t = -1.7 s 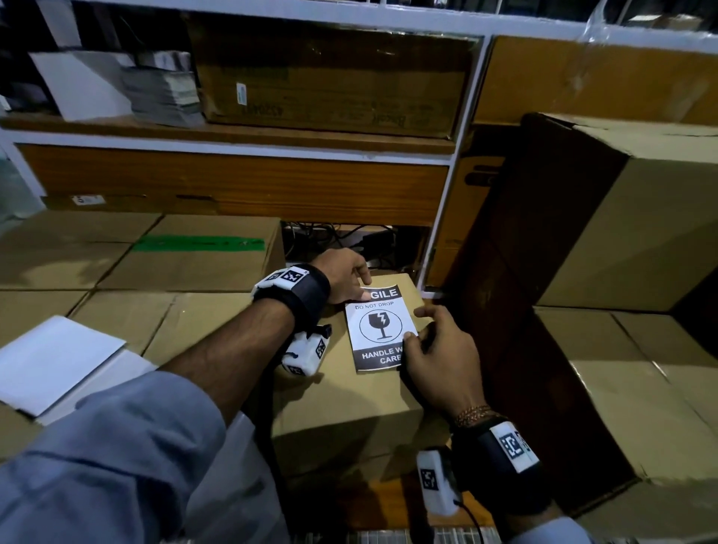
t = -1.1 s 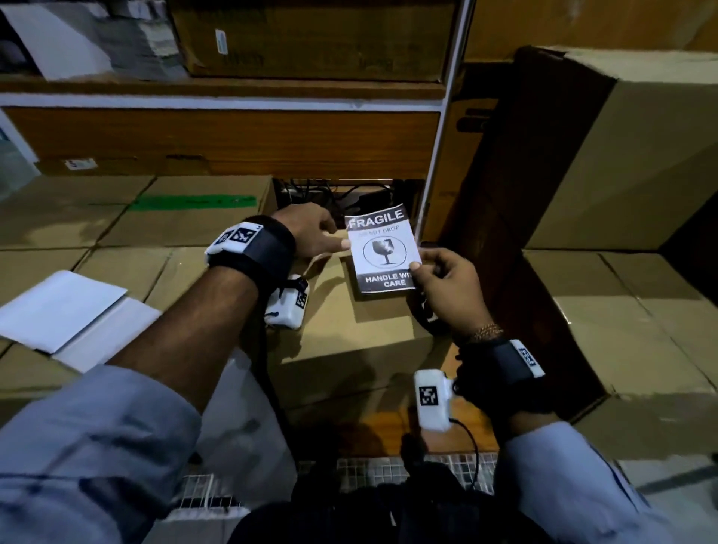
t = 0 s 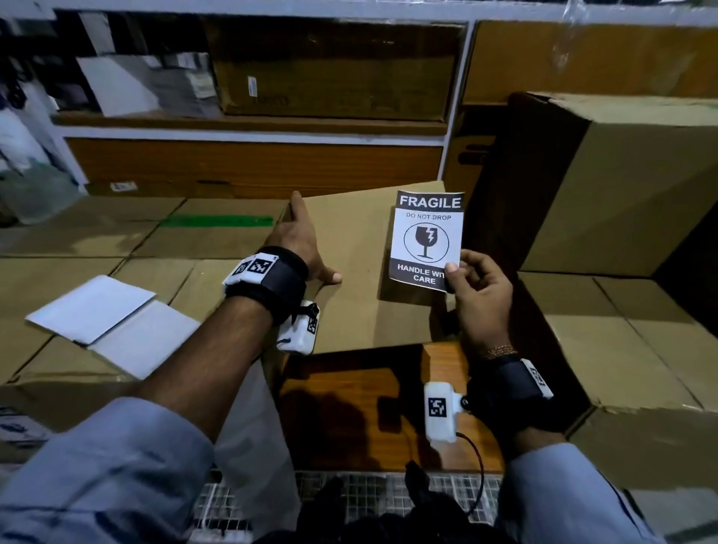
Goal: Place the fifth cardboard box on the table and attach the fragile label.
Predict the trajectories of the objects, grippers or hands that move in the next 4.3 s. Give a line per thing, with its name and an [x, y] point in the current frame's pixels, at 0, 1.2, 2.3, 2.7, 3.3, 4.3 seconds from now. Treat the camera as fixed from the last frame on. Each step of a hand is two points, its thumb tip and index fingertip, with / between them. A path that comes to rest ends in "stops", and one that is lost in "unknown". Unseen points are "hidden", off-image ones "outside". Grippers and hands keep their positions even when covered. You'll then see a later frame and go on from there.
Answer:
black and white fragile label: [426, 240] [403, 283] [420, 238] [437, 258] [426, 276] [432, 271]
small taped cardboard box: [365, 269] [373, 340] [399, 319] [392, 325] [397, 331] [397, 331]
left hand: [337, 279]/[289, 196] [380, 263]/[358, 255] [369, 269]/[345, 260] [370, 311]/[353, 272] [405, 255]/[393, 246] [413, 244]/[402, 249]
right hand: [454, 266]/[459, 255] [438, 281]/[434, 282] [452, 257]/[444, 255] [466, 262]/[463, 264] [458, 272]/[453, 276] [470, 266]/[465, 266]

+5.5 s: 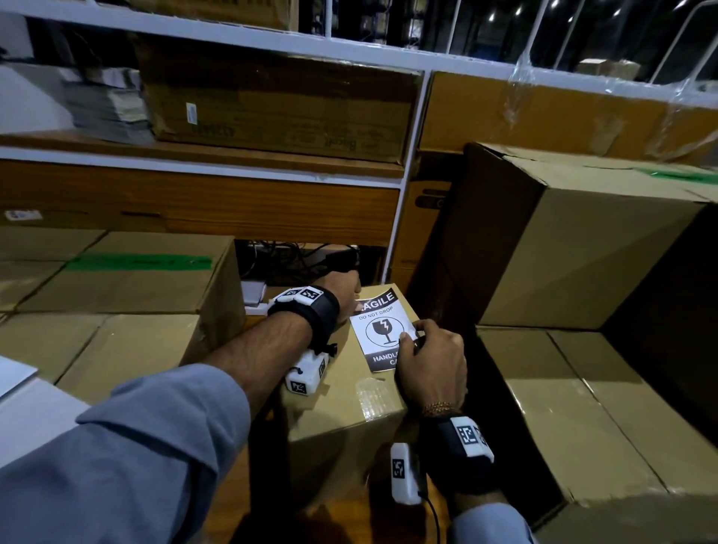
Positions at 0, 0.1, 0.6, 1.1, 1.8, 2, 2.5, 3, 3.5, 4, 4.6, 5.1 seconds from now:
left hand: [361, 303]/[356, 290] [361, 304]/[356, 291] [363, 305]/[356, 291] [362, 307]/[357, 292] [355, 309]/[350, 283] [369, 330]/[371, 310] [389, 367]/[368, 305] [386, 372]/[363, 302] [389, 373]/[366, 300] [388, 373]/[379, 306] [390, 374]/[376, 301] [388, 378]/[369, 300]
right hand: [404, 332]/[416, 324] [404, 332]/[416, 321] [405, 332]/[418, 323] [405, 333]/[421, 324] [421, 339]/[420, 333] [418, 340]/[420, 332] [419, 348]/[421, 333] [426, 365]/[416, 336] [412, 350]/[412, 332] [407, 321]/[403, 309] [393, 340]/[382, 308] [401, 354]/[391, 319]

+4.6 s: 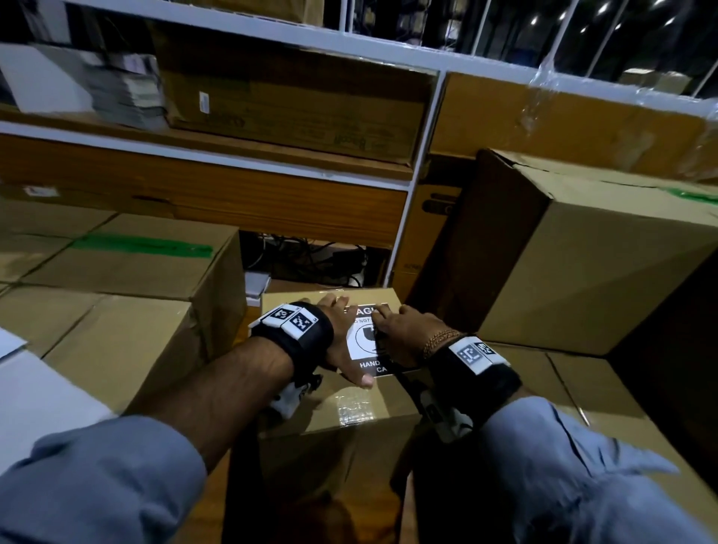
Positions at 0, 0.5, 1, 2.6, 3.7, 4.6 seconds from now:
left hand: [371, 381]/[368, 304] [369, 385]/[362, 303] [367, 383]/[365, 309] [371, 381]/[361, 306] [351, 324]/[349, 298] [364, 317]/[336, 294]
right hand: [383, 346]/[376, 312] [389, 361]/[384, 324] [420, 390]/[415, 370] [392, 337]/[382, 319] [361, 417]/[351, 350] [385, 411]/[360, 368]

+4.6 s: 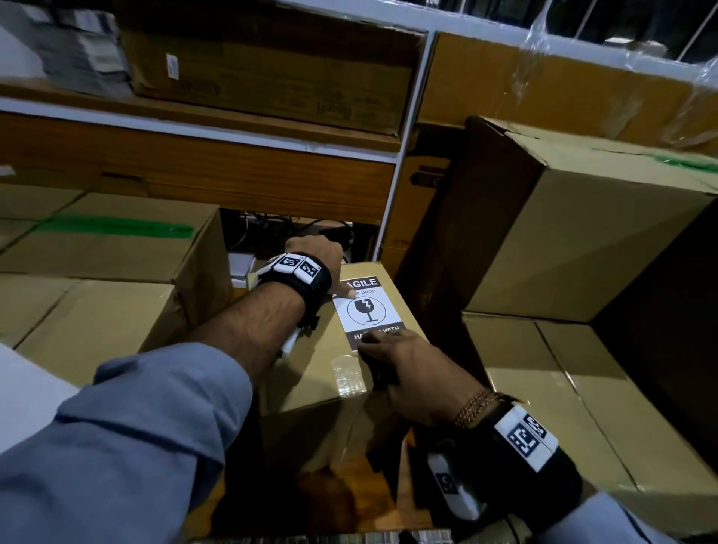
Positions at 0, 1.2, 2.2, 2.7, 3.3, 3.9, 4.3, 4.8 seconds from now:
black and white fragile label: [366, 310] [356, 297] [360, 313] [372, 315] [376, 317] [375, 320] [383, 320] [383, 319]
left hand: [356, 294]/[326, 271] [332, 294]/[325, 272] [330, 293]/[319, 270] [331, 293]/[321, 266] [365, 320]/[326, 290] [345, 302]/[323, 277] [368, 333]/[352, 294] [364, 337]/[343, 289]
right hand: [381, 385]/[354, 344] [354, 321]/[362, 315] [362, 312]/[366, 314] [367, 380]/[375, 353] [384, 397]/[364, 356] [400, 383]/[382, 364] [399, 361]/[401, 342] [390, 354]/[415, 325]

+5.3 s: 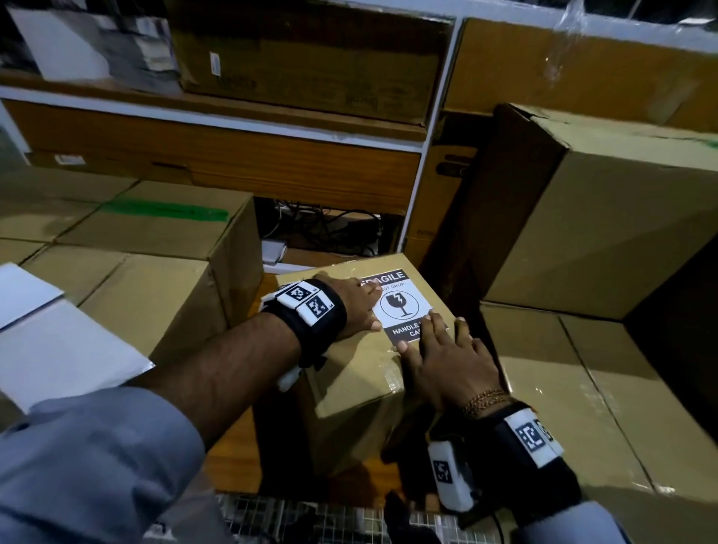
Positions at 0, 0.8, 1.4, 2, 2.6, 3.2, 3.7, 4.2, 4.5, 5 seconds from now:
black and white fragile label: [398, 304] [398, 304] [397, 304] [394, 297] [401, 306] [382, 303] [370, 348] [360, 343] [346, 343] [322, 323]
small taped cardboard box: [365, 359] [365, 359] [365, 359] [370, 352] [360, 353] [346, 305] [340, 314] [335, 310] [329, 299] [301, 283]
left hand: [379, 319]/[377, 282] [385, 320]/[383, 276] [383, 294]/[392, 252] [337, 284]/[311, 256] [333, 324]/[300, 337] [303, 328]/[261, 288] [301, 350]/[246, 270] [290, 312]/[244, 273] [273, 307]/[233, 270] [235, 300]/[231, 258]
right hand: [403, 343]/[428, 315] [405, 336]/[410, 337] [416, 342]/[411, 312] [399, 351]/[412, 310] [393, 352]/[466, 299] [396, 326]/[434, 322] [374, 322]/[415, 310] [388, 311]/[397, 314] [372, 320]/[400, 288] [360, 308]/[353, 260]

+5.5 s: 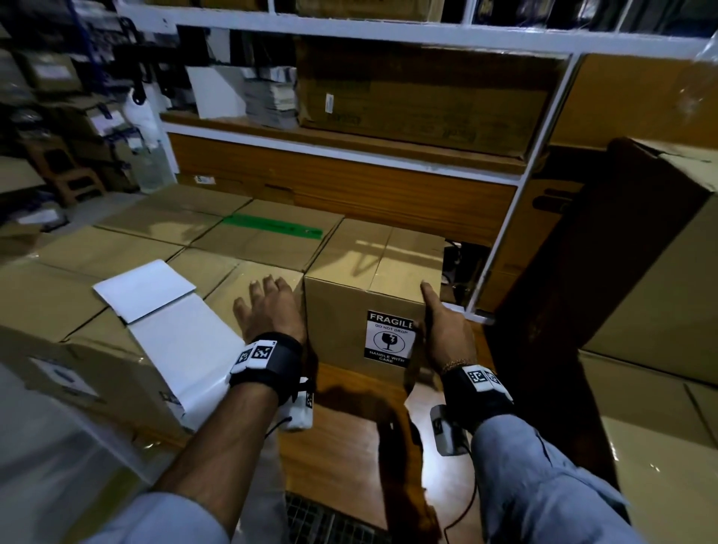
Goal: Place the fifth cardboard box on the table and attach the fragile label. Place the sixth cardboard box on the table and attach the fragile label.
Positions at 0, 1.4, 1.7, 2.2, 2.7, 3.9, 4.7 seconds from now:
plain cardboard box: [656, 264] [656, 264] [656, 264] [656, 264] [656, 264] [692, 258] [590, 296]
left hand: [277, 314]/[274, 272] [458, 345]/[459, 324] [573, 450]/[566, 416] outside/[623, 493] outside/[628, 482] [690, 246]/[686, 186] [561, 347]/[539, 226]
right hand: [420, 322]/[428, 278] [581, 395]/[590, 369] outside outside outside outside outside

